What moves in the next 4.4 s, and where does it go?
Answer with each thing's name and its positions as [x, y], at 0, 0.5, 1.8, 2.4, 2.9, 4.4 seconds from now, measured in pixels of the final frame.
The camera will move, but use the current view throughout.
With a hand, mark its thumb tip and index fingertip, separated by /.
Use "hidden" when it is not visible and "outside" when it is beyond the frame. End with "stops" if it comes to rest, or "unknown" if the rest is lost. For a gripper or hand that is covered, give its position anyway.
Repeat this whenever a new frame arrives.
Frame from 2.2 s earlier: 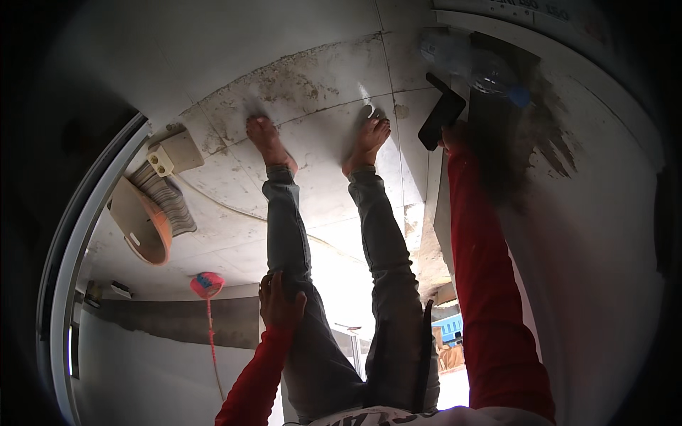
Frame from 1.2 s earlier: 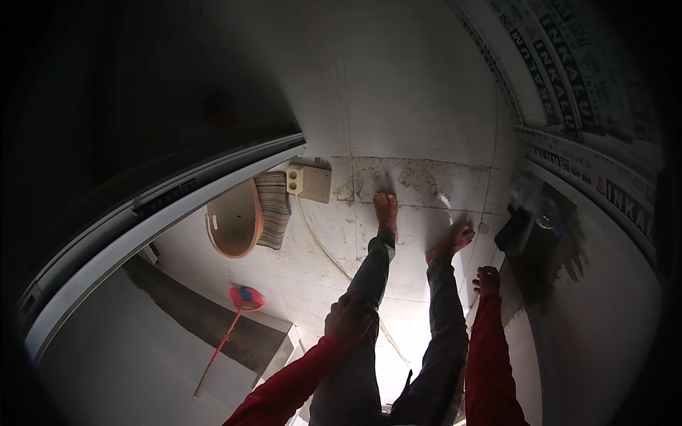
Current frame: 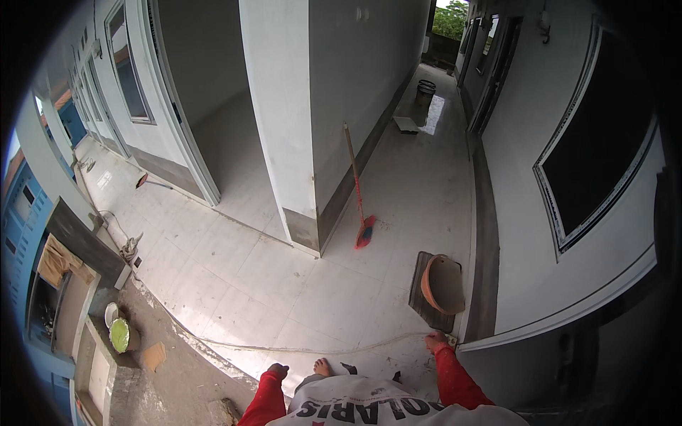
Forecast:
left hand: [315, 353]/[310, 359] [258, 273]/[258, 268] [156, 181]/[156, 183] [139, 242]/[142, 247] [121, 162]/[122, 163] [130, 139]/[129, 142]
right hand: [451, 333]/[451, 335] [143, 347]/[134, 334] [226, 186]/[232, 186] [148, 152]/[149, 152] [168, 163]/[171, 162] [146, 120]/[147, 120]

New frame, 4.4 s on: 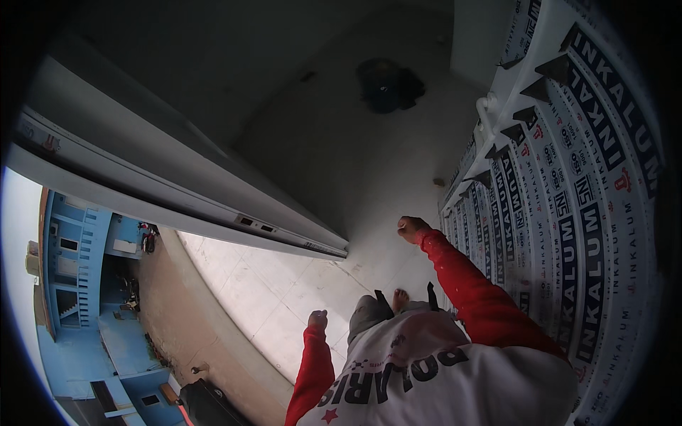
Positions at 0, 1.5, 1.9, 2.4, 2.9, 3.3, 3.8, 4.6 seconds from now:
wide paintbrush with orange handle: hidden [440, 45] [440, 45] [440, 45] [440, 45] [437, 46] [433, 41] [431, 32]
left hand: [329, 311]/[326, 311] [345, 92]/[344, 100] [410, 22]/[409, 23] [387, 28]/[385, 31] [398, 34]/[394, 37] [407, 44]/[404, 45] [433, 41]/[431, 45] [418, 34]/[420, 37]
right hand: [396, 234]/[397, 229] [445, 51]/[447, 55] [450, 45]/[452, 50] [430, 19]/[432, 22] [432, 33]/[434, 36] [440, 46]/[443, 47] [432, 42]/[433, 43] [431, 33]/[431, 35]

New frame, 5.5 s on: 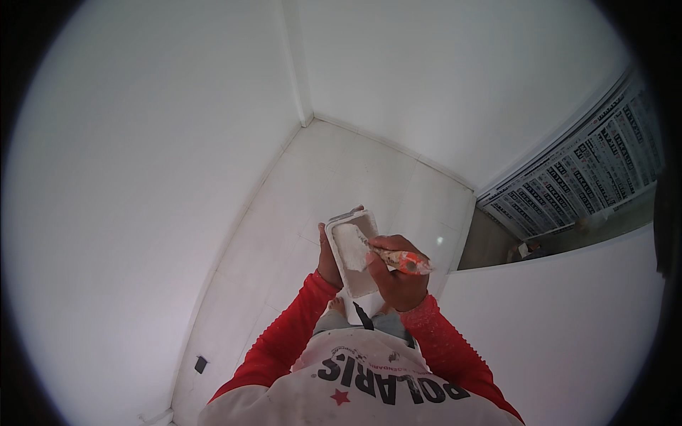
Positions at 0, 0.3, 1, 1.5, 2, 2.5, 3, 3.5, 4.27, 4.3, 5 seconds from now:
small rectangular white paint tub: [355, 253] [329, 241] [326, 127] [344, 114] [347, 139] [336, 176] [337, 202] [314, 172] [307, 163] [307, 162] [307, 153]
wide paintbrush with orange handle: [379, 252] [347, 252] [377, 103] [392, 96] [355, 94] [338, 139] [338, 178] [317, 162] [311, 156] [312, 155] [313, 149]
left hand: [313, 221]/[354, 208] [276, 215]/[315, 191] [289, 112]/[317, 101] [317, 91]/[329, 90] [325, 124]/[341, 124] [315, 167]/[323, 170] [325, 200]/[330, 205] [264, 214]/[258, 223] stops
right hand: [370, 262]/[376, 247] [339, 258]/[340, 241] [379, 117]/[377, 114] [392, 97]/[390, 97] [356, 95]/[358, 95] [338, 142]/[340, 143] [340, 176]/[340, 177] [314, 163]/[314, 162] [310, 156]/[311, 155] [311, 156]/[312, 154] [311, 151]/[312, 148]

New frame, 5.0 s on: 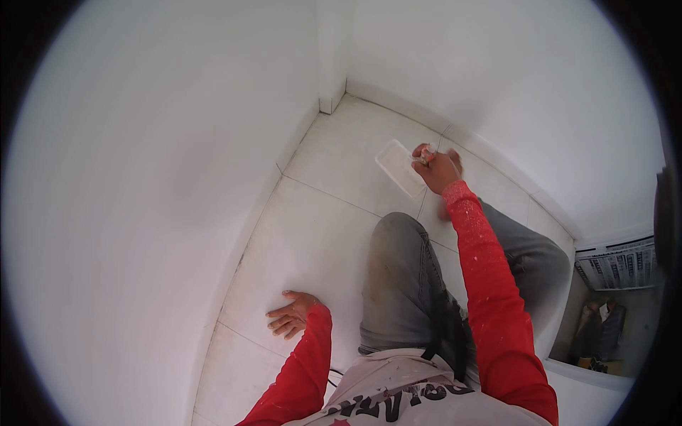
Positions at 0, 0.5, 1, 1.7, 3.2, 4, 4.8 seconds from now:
small rectangular white paint tub: [402, 168] [363, 210] [361, 268] [381, 269] [380, 268] [271, 299] [292, 282]
wide paintbrush with orange handle: [420, 162] [409, 195] [418, 240] [438, 253] [420, 255] [439, 206] [441, 203]
left hand: [285, 293]/[268, 314] [278, 297]/[263, 315] [319, 260]/[339, 235] [349, 267]/[358, 242] [348, 259]/[360, 247] [251, 298]/[263, 270] [261, 281]/[269, 256]
right hand: [419, 167]/[421, 159] [406, 205]/[403, 194] [419, 246]/[414, 235] [440, 260]/[431, 245] [418, 257]/[410, 248] [447, 196]/[434, 195] [456, 190]/[437, 192]

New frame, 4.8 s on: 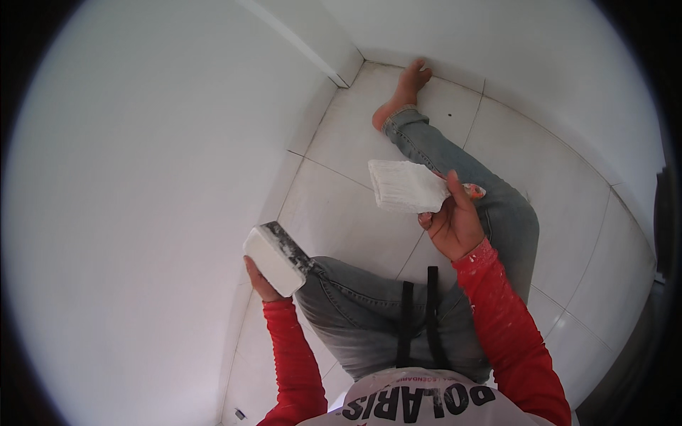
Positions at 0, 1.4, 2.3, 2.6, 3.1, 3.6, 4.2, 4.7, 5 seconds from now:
wide paintbrush with orange handle: [432, 190] [370, 107] [334, 117] [337, 106] [332, 125] [342, 97] [341, 112] [339, 105] [337, 130]
left hand: [245, 256]/[262, 234] [305, 252]/[273, 256] unknown
right hand: [455, 173]/[428, 174] [363, 103]/[367, 105] [323, 115]/[328, 117] [330, 103]/[334, 108] [320, 126]/[323, 128] [330, 97]/[335, 103] [329, 113]/[335, 115] [326, 107]/[333, 112] [325, 129]/[333, 124]

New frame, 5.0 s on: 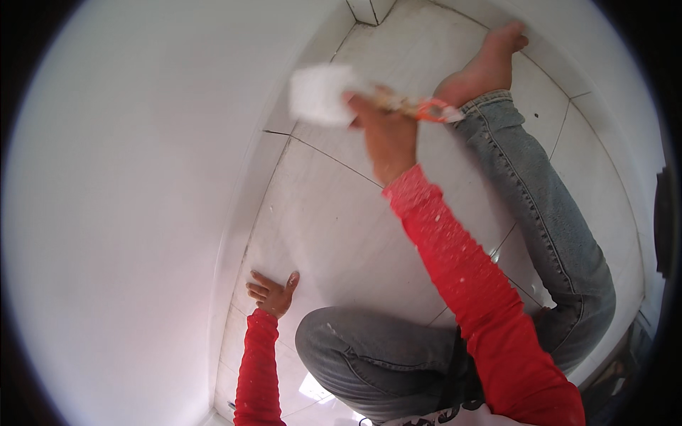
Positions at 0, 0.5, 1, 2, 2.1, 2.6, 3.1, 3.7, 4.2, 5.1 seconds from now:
wide paintbrush with orange handle: [364, 100] [394, 29] [390, 24] [287, 211] [313, 140] [295, 201] [403, 13] [408, 50] [395, 39] [363, 58]
right hand: [345, 98]/[353, 87] [367, 22]/[381, 15] [369, 19]/[376, 17] [274, 208]/[279, 196] [302, 141]/[305, 140] [283, 195]/[288, 183] [383, 8]/[396, 8] [387, 46]/[395, 41] [374, 39]/[381, 37] [342, 63]/[351, 59]

